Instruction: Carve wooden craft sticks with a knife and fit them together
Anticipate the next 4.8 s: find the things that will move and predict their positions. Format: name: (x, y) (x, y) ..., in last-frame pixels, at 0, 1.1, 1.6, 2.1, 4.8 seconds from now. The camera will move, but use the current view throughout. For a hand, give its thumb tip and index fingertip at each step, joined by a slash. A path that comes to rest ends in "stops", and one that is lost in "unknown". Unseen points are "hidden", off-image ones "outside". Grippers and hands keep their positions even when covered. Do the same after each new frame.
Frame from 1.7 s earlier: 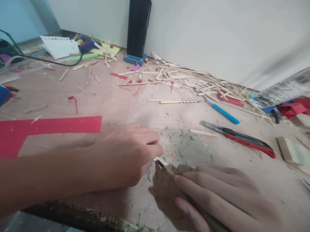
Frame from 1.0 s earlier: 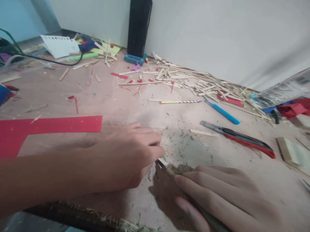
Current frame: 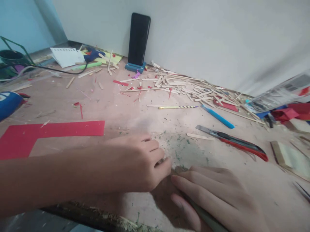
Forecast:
wooden-handled carving knife: (195, 206) (210, 213) (212, 211) (210, 205) (200, 207)
flat wooden craft stick: hidden hidden (157, 164) (156, 164) (165, 178)
left hand: (158, 165)/(161, 162) (161, 167)/(167, 166) (138, 151)/(146, 163) (144, 162)/(150, 165) (156, 173)/(156, 181)
right hand: (179, 191)/(171, 196) (183, 193)/(179, 198) (183, 191)/(171, 189) (183, 186)/(174, 183) (173, 193)/(170, 186)

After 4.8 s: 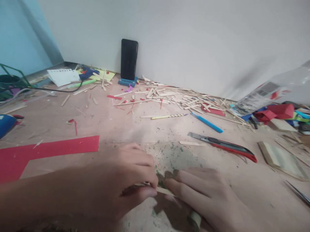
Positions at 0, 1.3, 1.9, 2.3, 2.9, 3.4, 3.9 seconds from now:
wooden-handled carving knife: (193, 217) (181, 229) stops
flat wooden craft stick: (160, 189) (154, 198) stops
left hand: (150, 185)/(151, 194) (137, 194)/(140, 198) (142, 193)/(140, 198) (140, 194)/(140, 199) (144, 190)/(139, 197) (141, 191)/(139, 197) (142, 195)/(134, 202)
right hand: (169, 205)/(166, 198) (173, 209)/(158, 189) (173, 210)/(158, 189) (174, 212)/(159, 191) (173, 211)/(159, 188) (176, 208)/(160, 187) (171, 206)/(158, 186)

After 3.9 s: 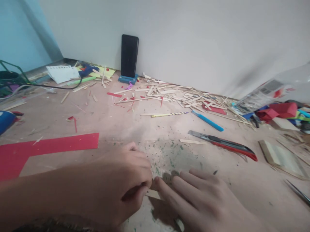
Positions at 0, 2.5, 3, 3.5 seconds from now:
wooden-handled carving knife: (179, 224) hidden hidden (186, 155)
flat wooden craft stick: (153, 194) (157, 174) stops
left hand: (141, 191)/(133, 198) (145, 166)/(143, 178) (143, 166)/(140, 180) (144, 166)/(140, 181)

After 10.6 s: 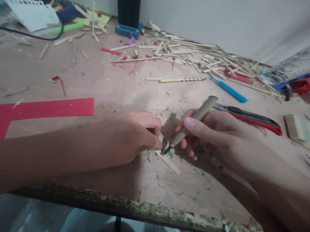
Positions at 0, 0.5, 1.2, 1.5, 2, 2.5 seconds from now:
wooden-handled carving knife: (192, 122) (201, 125) (188, 128) (191, 124) stops
left hand: (152, 136)/(153, 154) (146, 133)/(154, 153) (149, 135)/(151, 155) (149, 133)/(154, 153) (149, 133)/(156, 154) (148, 135)/(153, 154)
right hand: (175, 117)/(179, 143) (175, 130)/(181, 150) (176, 120)/(180, 146) (176, 124)/(176, 143) (180, 125)/(178, 142) (178, 127)/(175, 143)

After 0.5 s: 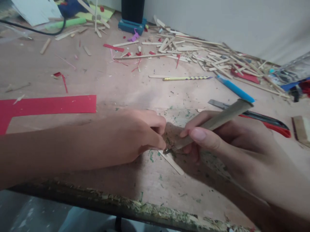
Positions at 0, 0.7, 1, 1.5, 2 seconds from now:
wooden-handled carving knife: (209, 125) (195, 129) (198, 125) stops
right hand: (182, 130)/(186, 151) (182, 120)/(185, 147) (182, 124)/(181, 143) (187, 125)/(183, 142) (184, 127)/(180, 144)

